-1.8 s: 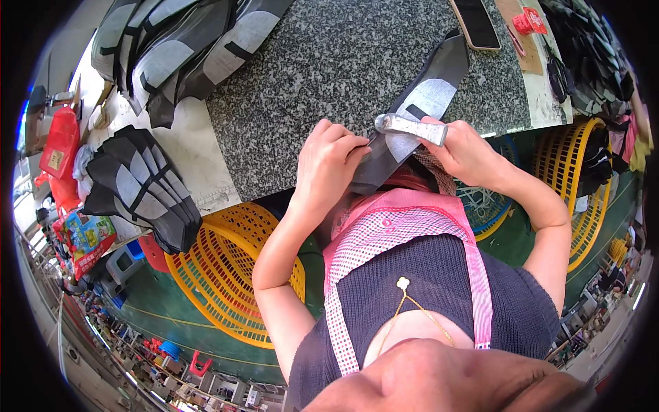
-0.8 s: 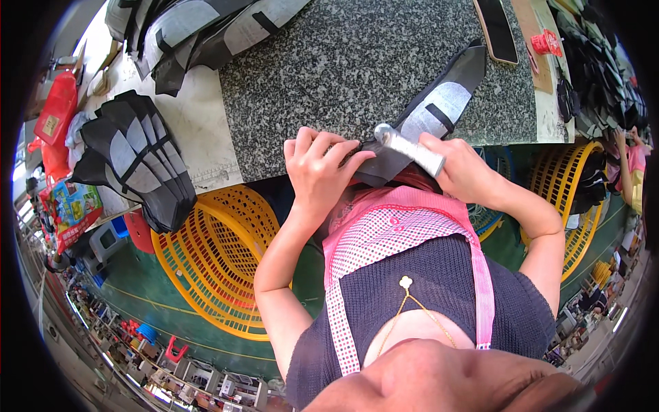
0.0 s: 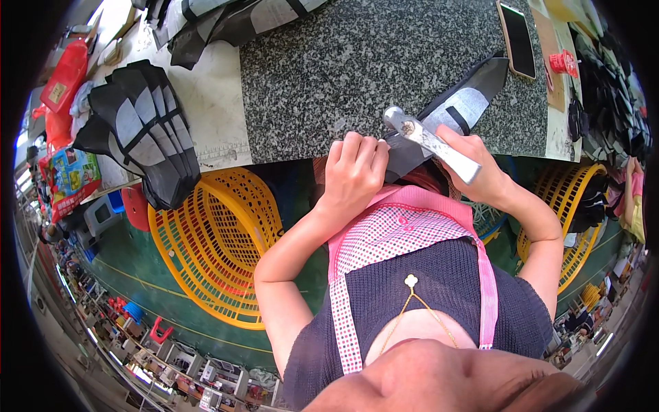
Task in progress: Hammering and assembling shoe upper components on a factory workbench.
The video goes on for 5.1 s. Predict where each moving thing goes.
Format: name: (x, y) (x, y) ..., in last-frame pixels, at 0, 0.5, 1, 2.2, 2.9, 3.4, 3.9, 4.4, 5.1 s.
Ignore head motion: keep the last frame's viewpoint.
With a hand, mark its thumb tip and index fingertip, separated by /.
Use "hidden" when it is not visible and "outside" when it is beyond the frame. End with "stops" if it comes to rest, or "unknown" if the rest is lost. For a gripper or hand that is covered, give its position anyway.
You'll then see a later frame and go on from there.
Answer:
steel hammer with wooden handle: (432, 143) (412, 144) (524, 68) outside outside (440, 50) (482, 120) (480, 97) (467, 111)
black shoe upper piece with grey patches: (454, 116) (452, 112) (115, 133) (121, 141) stops
black shoe upper piece with grey patches: hidden hidden hidden outside (50, 202) (378, 147) (401, 153) (409, 158) (416, 161)
left hand: (381, 159)/(380, 146) (411, 165)/(416, 148) (152, 176)/(135, 165) outside (47, 203)/(44, 208) (395, 127)/(393, 104) (432, 111)/(429, 94) (425, 108)/(433, 97) (424, 118)/(430, 109)
right hand: (436, 158)/(435, 148) (424, 148)/(427, 145) (535, 70)/(507, 76) outside outside (441, 51)/(420, 60) (485, 127)/(469, 112) (486, 109)/(480, 111) (480, 119)/(479, 116)

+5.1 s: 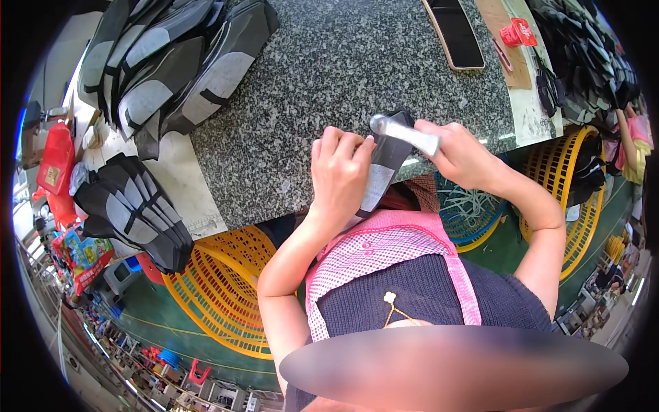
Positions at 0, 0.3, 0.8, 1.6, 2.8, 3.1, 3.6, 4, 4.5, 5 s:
steel hammer with wooden handle: (408, 135) (406, 141) (405, 136) (433, 116) (425, 144) (436, 109) (430, 112) (412, 124) (399, 158) (396, 150)
black shoe upper piece with grey patches: (369, 198) (367, 201) (374, 196) (384, 181) (385, 178) (389, 158) (393, 146) stops
left hand: (370, 152)/(372, 142) (367, 156)/(366, 146) (365, 169)/(366, 161) (370, 160)/(375, 150) (365, 179)/(367, 169) (364, 157)/(371, 151) (368, 151)/(365, 144) (366, 161)/(363, 153) (362, 170)/(362, 160) (356, 188)/(354, 178)
right hand: (422, 140)/(423, 135) (420, 146)/(419, 140) (421, 148)/(419, 141) (432, 138)/(428, 131) (421, 163)/(423, 157) (430, 131)/(430, 129) (432, 126)/(436, 129) (422, 138)/(424, 133) (415, 162)/(413, 154) (404, 166)/(406, 161)

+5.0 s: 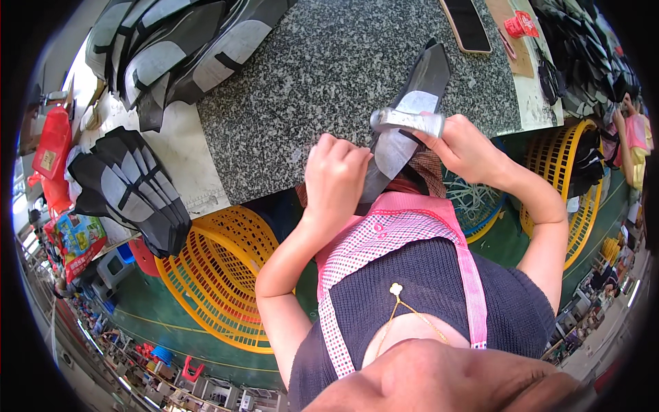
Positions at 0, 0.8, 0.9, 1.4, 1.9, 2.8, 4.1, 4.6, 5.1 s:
steel hammer with wooden handle: (411, 124) (421, 114) (402, 137) (401, 121) (390, 142) (392, 139) outside (223, 1) outside
black shoe upper piece with grey patches: (406, 126) (412, 105) (417, 105) (410, 104) (407, 110) (406, 111) (122, 207) stops
black shoe upper piece with grey patches: hidden hidden hidden hidden hidden hidden (158, 64) (127, 67) (175, 116)
left hand: (367, 162)/(367, 152) (363, 143)/(367, 128) (358, 141)/(361, 126) (352, 152)/(352, 139) (346, 158)/(343, 148) (348, 167)/(345, 155) (159, 127)/(153, 117) (112, 86)/(107, 81) (157, 158)/(151, 147)
right hand: (419, 138)/(420, 135) (426, 132)/(424, 124) (417, 140)/(421, 133) (410, 138)/(414, 132) (405, 150)/(405, 142) (400, 151)/(397, 140) outside/(325, 19) outside/(236, 12) outside/(266, 7)

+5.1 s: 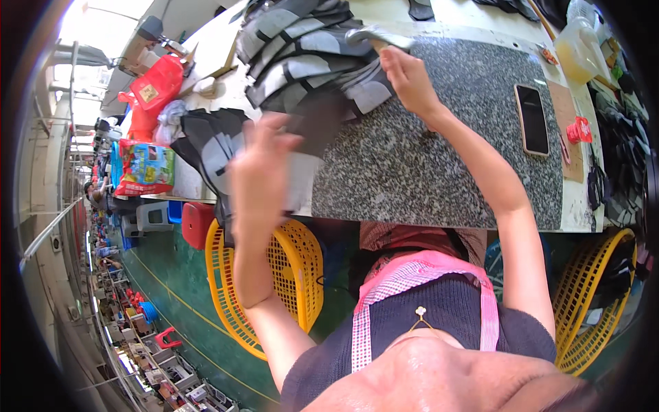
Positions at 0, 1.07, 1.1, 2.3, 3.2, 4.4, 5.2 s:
steel hammer with wooden handle: (382, 49) (505, 184) (499, 187) (488, 197) (464, 216) (484, 188) (475, 197)
black shoe upper piece with grey patches: (307, 126) (421, 219) (420, 220) (430, 226) (427, 231) (445, 214) (443, 219)
left hand: (284, 146)/(281, 137) (452, 191)/(460, 186) (452, 191)/(459, 187) (442, 205)/(449, 198) (427, 213)/(436, 207) (435, 203)/(437, 197) (425, 215)/(425, 208)
right hand: (386, 55)/(388, 74) (502, 197)/(500, 203) (497, 199)/(497, 205) (489, 209)/(491, 205) (478, 219)/(482, 216) (486, 197)/(486, 197) (470, 211)/(474, 208)

